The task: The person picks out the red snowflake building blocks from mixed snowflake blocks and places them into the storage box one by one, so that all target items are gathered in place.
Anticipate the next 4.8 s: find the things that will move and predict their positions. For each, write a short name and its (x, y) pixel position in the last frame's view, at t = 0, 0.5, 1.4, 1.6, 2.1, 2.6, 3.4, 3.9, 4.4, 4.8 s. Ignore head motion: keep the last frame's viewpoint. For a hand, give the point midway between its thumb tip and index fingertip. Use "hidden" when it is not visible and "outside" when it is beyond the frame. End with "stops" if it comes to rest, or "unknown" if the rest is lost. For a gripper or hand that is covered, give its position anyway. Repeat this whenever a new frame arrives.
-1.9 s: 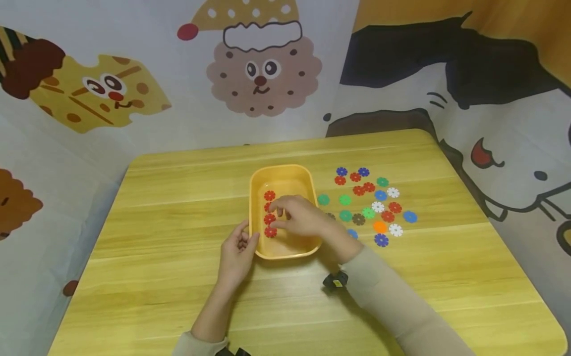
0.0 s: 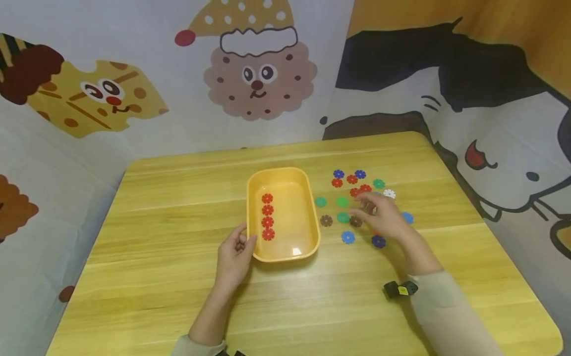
red snowflake block: hidden hidden (384, 219) (385, 217) (387, 219) (390, 220) (357, 211) (328, 213) (306, 219) (289, 225)
right hand: (354, 207) (371, 209) (386, 219) (386, 221) (388, 223) (389, 223) (355, 214) (325, 217) (304, 222) (287, 229)

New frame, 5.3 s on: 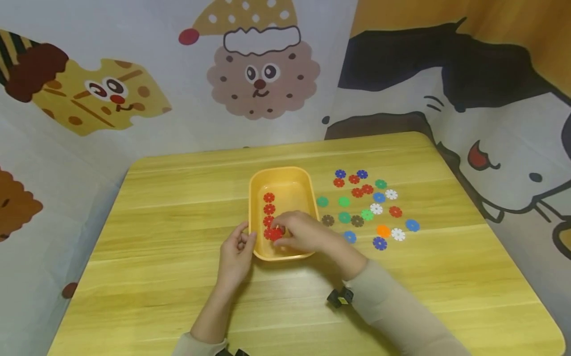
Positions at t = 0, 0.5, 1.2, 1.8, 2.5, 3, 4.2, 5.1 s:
red snowflake block: (276, 234) (269, 248) stops
right hand: (273, 238) (269, 253) (289, 220) (323, 210) (351, 205) (367, 205) (395, 209) (397, 212)

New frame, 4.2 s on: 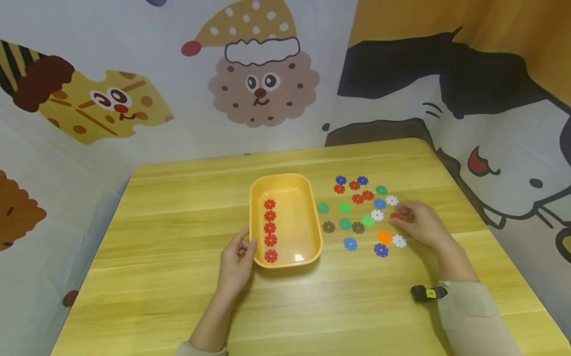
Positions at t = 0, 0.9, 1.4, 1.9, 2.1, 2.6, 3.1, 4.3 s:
red snowflake block: (396, 216) (397, 217) (398, 215) (401, 216) (399, 215) (385, 209) (366, 206) (314, 200)
right hand: (395, 214) (398, 218) (399, 217) (398, 219) (397, 219) (382, 210) (363, 208) (311, 202)

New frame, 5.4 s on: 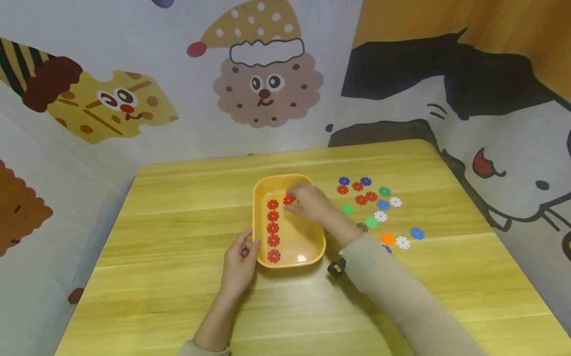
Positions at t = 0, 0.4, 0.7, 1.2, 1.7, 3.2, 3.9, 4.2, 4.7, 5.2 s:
right hand: (286, 201) (289, 204) (286, 197) (304, 188) (330, 189) (361, 200) (362, 201) (364, 200) (361, 203) (358, 200)

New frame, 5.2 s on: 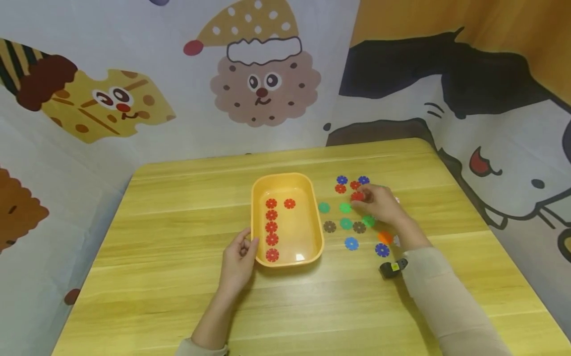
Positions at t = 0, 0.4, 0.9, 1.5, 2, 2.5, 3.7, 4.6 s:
red snowflake block: (357, 197) (348, 194) (332, 192) (316, 194) (303, 197) (292, 202) (290, 216) (290, 216)
right hand: (356, 199) (347, 196) (331, 195) (314, 196) (302, 199) (290, 205) (290, 202) (328, 190)

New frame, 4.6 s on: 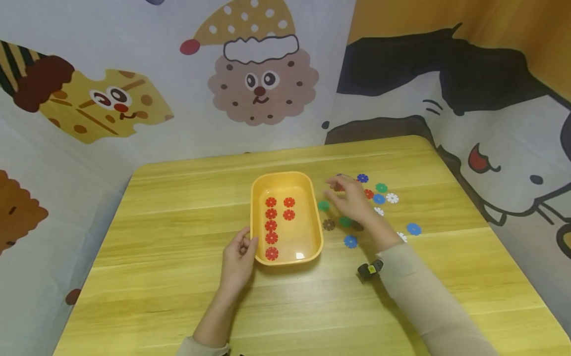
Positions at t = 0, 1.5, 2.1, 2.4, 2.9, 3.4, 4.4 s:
red snowflake block: (368, 194) (367, 194) (364, 195) (364, 195) (360, 197) (349, 194) (319, 198)
right hand: (327, 188) (368, 195) (365, 196) (362, 198) (358, 199) (346, 195) (317, 200)

